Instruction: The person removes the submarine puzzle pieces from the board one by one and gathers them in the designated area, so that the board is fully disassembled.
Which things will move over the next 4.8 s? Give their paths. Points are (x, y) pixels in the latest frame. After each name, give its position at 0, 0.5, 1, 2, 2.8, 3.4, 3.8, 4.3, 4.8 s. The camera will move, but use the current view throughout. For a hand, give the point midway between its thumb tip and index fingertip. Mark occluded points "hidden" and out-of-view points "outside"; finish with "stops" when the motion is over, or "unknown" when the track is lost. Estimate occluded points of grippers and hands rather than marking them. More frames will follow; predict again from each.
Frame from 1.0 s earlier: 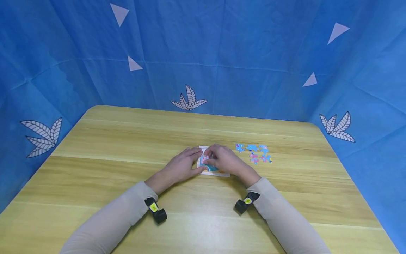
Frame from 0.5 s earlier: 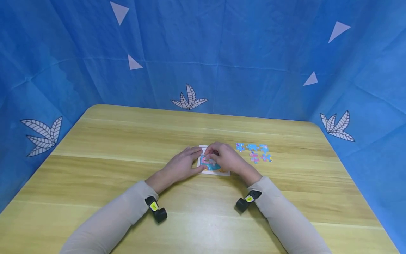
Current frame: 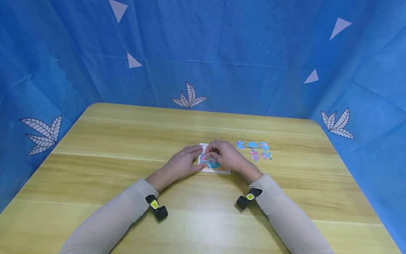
pink and blue puzzle piece: (206, 156) (206, 151) (214, 152) (234, 149) (242, 153) stops
right hand: (208, 154) (210, 148) (217, 149) (237, 144) (245, 148) (243, 150) stops

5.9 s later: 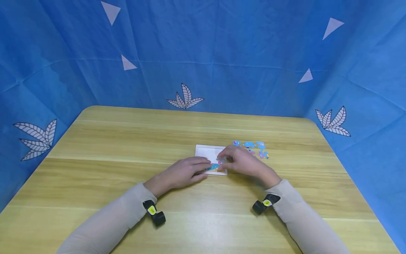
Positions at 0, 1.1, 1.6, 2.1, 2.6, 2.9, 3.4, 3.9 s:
orange corner puzzle piece: (221, 169) (221, 168) (220, 168) (220, 167) (227, 162) (232, 161) (243, 163) (253, 162)
right hand: (219, 163) (219, 166) (218, 165) (220, 162) (226, 157) (232, 156) (243, 156) (253, 157)

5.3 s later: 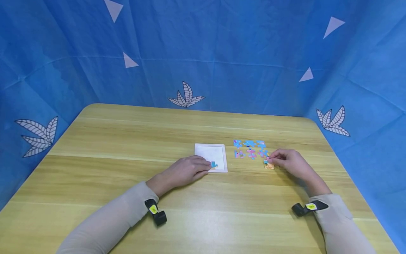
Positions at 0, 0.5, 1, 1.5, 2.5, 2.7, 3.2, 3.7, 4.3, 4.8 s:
right hand: (269, 160) (269, 160) (268, 161) (261, 159) (220, 160) (215, 163) (211, 167) (212, 167) (212, 165) (213, 163)

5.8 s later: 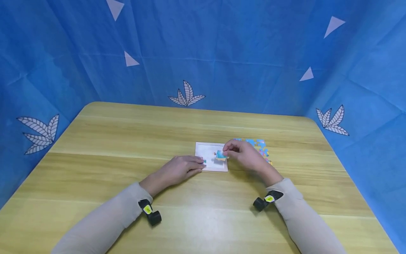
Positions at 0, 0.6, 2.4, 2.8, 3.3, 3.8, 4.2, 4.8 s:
teal edge puzzle piece: (221, 155) (236, 152) (255, 163) stops
right hand: (225, 153) (239, 149) (256, 159) (257, 159) (246, 154) (233, 157) (221, 159) (205, 158)

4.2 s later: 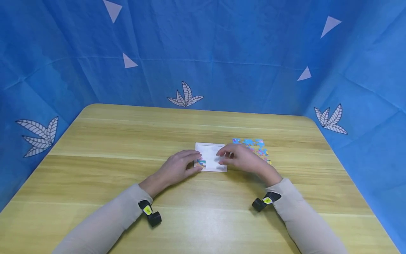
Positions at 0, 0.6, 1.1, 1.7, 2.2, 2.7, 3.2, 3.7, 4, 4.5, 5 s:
orange and blue corner puzzle piece: (202, 163) (202, 163) (201, 163) (201, 163) (203, 161) (208, 158) (217, 156) (230, 157) (235, 160) (239, 162) (240, 163)
right hand: (220, 159) (204, 158) (202, 161) (203, 158) (205, 155) (210, 152) (218, 150) (230, 151) (235, 153) (238, 155) (238, 157)

